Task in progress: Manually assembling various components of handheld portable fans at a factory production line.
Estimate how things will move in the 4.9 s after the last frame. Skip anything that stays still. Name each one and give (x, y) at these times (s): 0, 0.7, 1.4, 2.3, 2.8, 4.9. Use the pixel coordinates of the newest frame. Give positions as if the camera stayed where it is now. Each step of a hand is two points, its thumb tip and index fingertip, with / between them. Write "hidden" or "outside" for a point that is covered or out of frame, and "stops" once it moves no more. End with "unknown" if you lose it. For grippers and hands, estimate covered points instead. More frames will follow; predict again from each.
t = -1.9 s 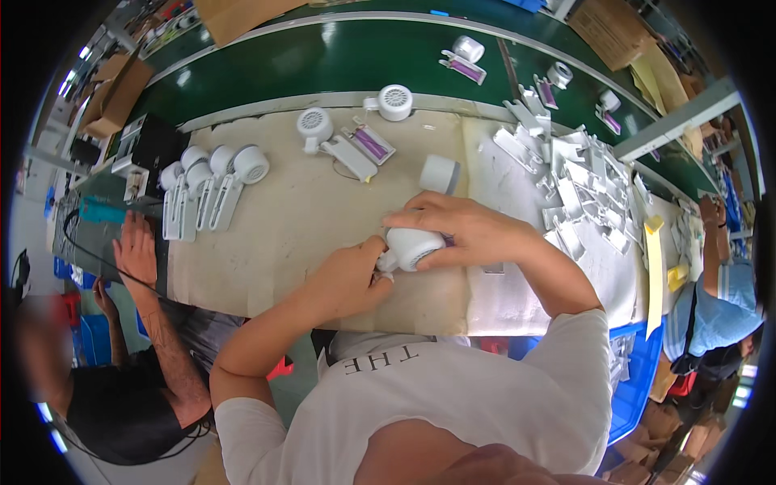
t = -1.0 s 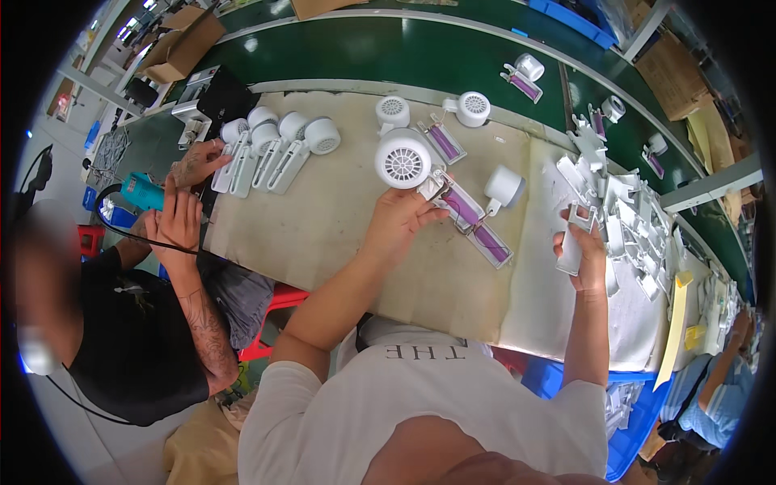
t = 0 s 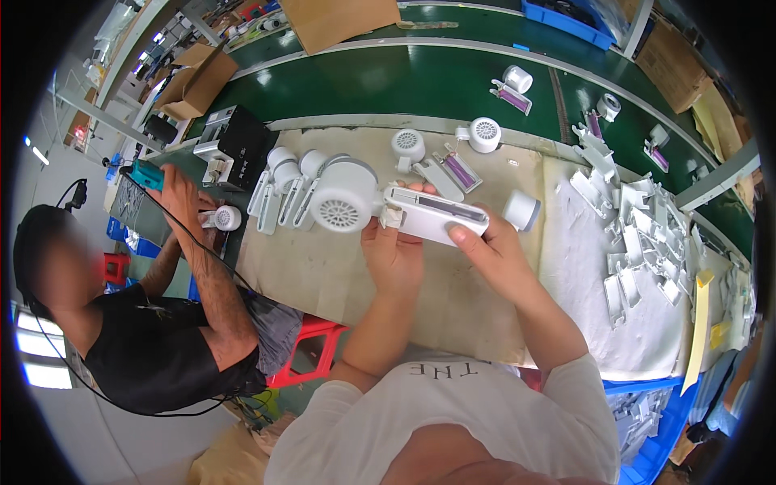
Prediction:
white handheld fan: (388, 209) (334, 203) (325, 209) stops
white handheld fan: (513, 91) (503, 91) (459, 201) (474, 248) (469, 270) (409, 219)
white plastic handle cover: (434, 221) (369, 223) (316, 226) stops
left hand: (394, 213)/(400, 183) (340, 214)/(329, 193) (428, 180)/(450, 175) (458, 257)/(464, 247) (462, 290)/(458, 270) (417, 219)/(409, 200)
right hand: (453, 230)/(449, 224) (501, 106)/(518, 89) (467, 226)/(468, 216) (527, 228)/(502, 208) (501, 280)/(477, 244) (458, 244)/(448, 203)

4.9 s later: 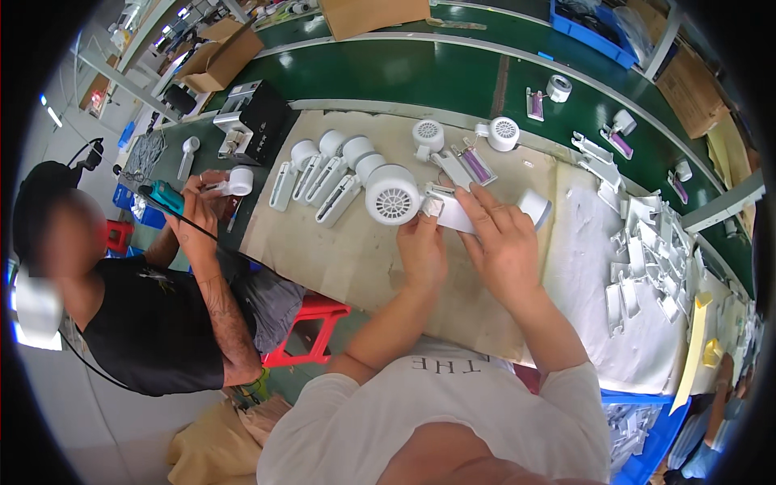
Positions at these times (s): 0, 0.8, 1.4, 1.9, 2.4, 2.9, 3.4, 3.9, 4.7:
white handheld fan: (427, 204) (411, 183) (366, 194) stops
white handheld fan: (544, 97) (544, 97) (521, 78) (453, 208) (479, 261) (483, 258) (488, 266) (465, 232) (438, 213)
white plastic handle cover: (453, 213) (410, 212) (355, 212) stops
white plastic handle cover: hidden hidden hidden hidden hidden hidden hidden (583, 182) (465, 227)
left hand: (434, 206)/(427, 187) (403, 193)/(395, 174) (417, 183)/(422, 169) (441, 187)/(466, 184) (475, 247)/(483, 241) (480, 269)/(479, 251) (483, 281)/(479, 276) (465, 236)/(474, 227) (440, 209)/(439, 190)
right hand: (471, 234)/(467, 192) (496, 158)/(508, 161) (519, 91)/(519, 96) (497, 252)/(513, 189) (546, 235)/(539, 214) (534, 269)/(521, 223) (552, 186)/(543, 172) (587, 189)/(588, 171) (476, 238)/(468, 190)

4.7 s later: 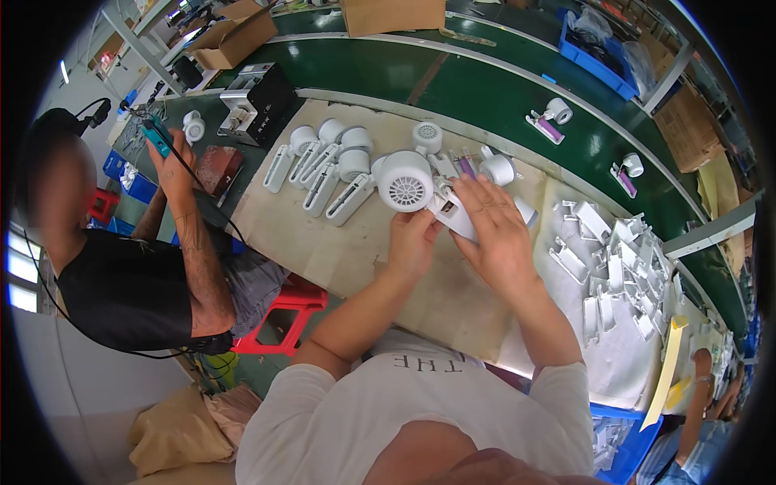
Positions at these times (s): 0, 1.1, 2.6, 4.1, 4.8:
white handheld fan: (434, 200) (402, 212) (364, 163) stops
white handheld fan: (549, 121) (549, 121) (460, 244) (445, 226) (446, 200)
white plastic handle cover: (458, 216) (389, 234) (348, 197) stops
white plastic handle cover: (569, 261) (569, 261) (569, 261) (564, 254) (463, 215)
left hand: (432, 204)/(433, 186) (401, 220)/(399, 204) (455, 213)/(468, 212) (440, 230)/(451, 224) (438, 206)/(443, 191)
right hand: (464, 234)/(462, 186) (511, 171)/(512, 164) (497, 276)/(499, 220) (570, 264)/(576, 236) (459, 232)/(468, 189)

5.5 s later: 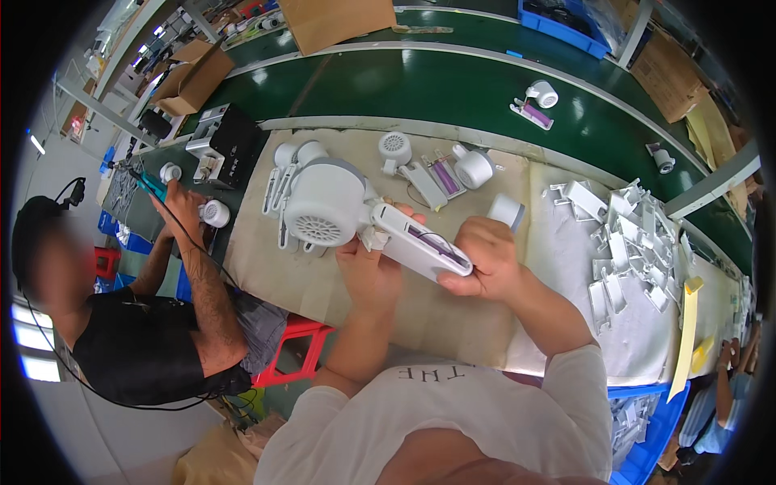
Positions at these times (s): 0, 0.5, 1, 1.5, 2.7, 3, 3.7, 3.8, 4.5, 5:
white handheld fan: (376, 224) (346, 222) (323, 212) stops
white handheld fan: (535, 107) (522, 104) (485, 120) (391, 272) (454, 280) (439, 266) (416, 237) (415, 239) (393, 242) (365, 245)
white plastic handle cover: (418, 246) (356, 235) (313, 228) (313, 228) (313, 228) (313, 228) (313, 228) (313, 228) (313, 228) hidden
white plastic handle cover: hidden hidden hidden hidden hidden hidden (551, 247) (549, 245) (428, 237) (429, 244)
left hand: (377, 230)/(375, 202) (347, 234)/(341, 215) (395, 191)/(411, 185) (401, 221)/(422, 217) (447, 302)/(446, 287) (435, 273)/(445, 263) (413, 236)/(421, 213) (420, 234)/(429, 211) (407, 232)/(400, 210) (388, 245)/(379, 207)
right hand: (438, 279)/(459, 259) (519, 122)/(532, 106) (504, 130)/(513, 116) (464, 282)/(478, 217) (477, 289)/(455, 250) (582, 199)/(586, 172) (556, 251)/(568, 223) (547, 256)/(560, 221) (449, 250)/(431, 210) (448, 257)/(447, 230)

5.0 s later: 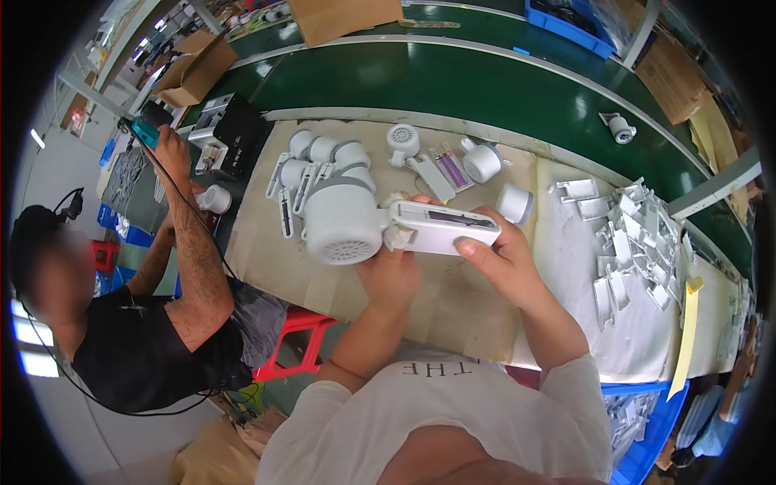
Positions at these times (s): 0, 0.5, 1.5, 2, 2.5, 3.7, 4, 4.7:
white handheld fan: (390, 224) (397, 208) (369, 237) (344, 210) (322, 194) (305, 191) stops
white handheld fan: (416, 161) (416, 161) (416, 161) (411, 160) (416, 163) (444, 259) (447, 268) (430, 240)
white plastic handle cover: (441, 233) (421, 213) (413, 250) hidden hidden (297, 204) stops
left hand: (401, 234)/(391, 195) (392, 218)/(379, 187) (386, 244)/(372, 215) (350, 223)/(344, 201) (333, 199)/(319, 184) (438, 259)/(444, 253) (446, 277)/(442, 261) (420, 235)/(438, 234)
right hand: (460, 247)/(457, 221) (440, 238)/(419, 200) (428, 276)/(446, 263) (428, 197)/(425, 167) (436, 185)/(435, 170) (504, 238)/(486, 221) (507, 248)/(482, 228) (570, 208)/(564, 179)

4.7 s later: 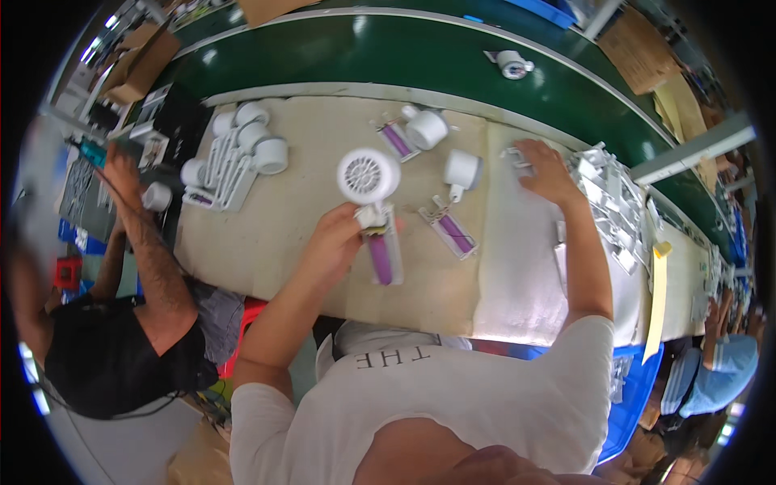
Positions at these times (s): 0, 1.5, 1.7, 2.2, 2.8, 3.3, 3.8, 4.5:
white handheld fan: (373, 216) (336, 191) (313, 193) (315, 173) (280, 173) (276, 178) stops
white handheld fan: (510, 64) (510, 64) (510, 64) (510, 64) (466, 42) (417, 162) (445, 217) (427, 248)
white plastic handle cover: (521, 161) (368, 203) (367, 201) (340, 199) (293, 195) (262, 193) stops
left hand: (364, 211)/(385, 208) (346, 193)/(337, 169) (321, 199)/(322, 168) (317, 179)/(315, 159) (300, 184)/(283, 159) (422, 226)/(378, 150) (411, 237)/(419, 216) (400, 226)/(418, 208)
right hand: (528, 173)/(520, 144) (373, 209)/(374, 156) (390, 215)/(401, 189) (413, 172)/(409, 147) (461, 47)/(471, 29) (473, 127)/(454, 75) (534, 173)/(515, 149) (459, 243)/(457, 220)

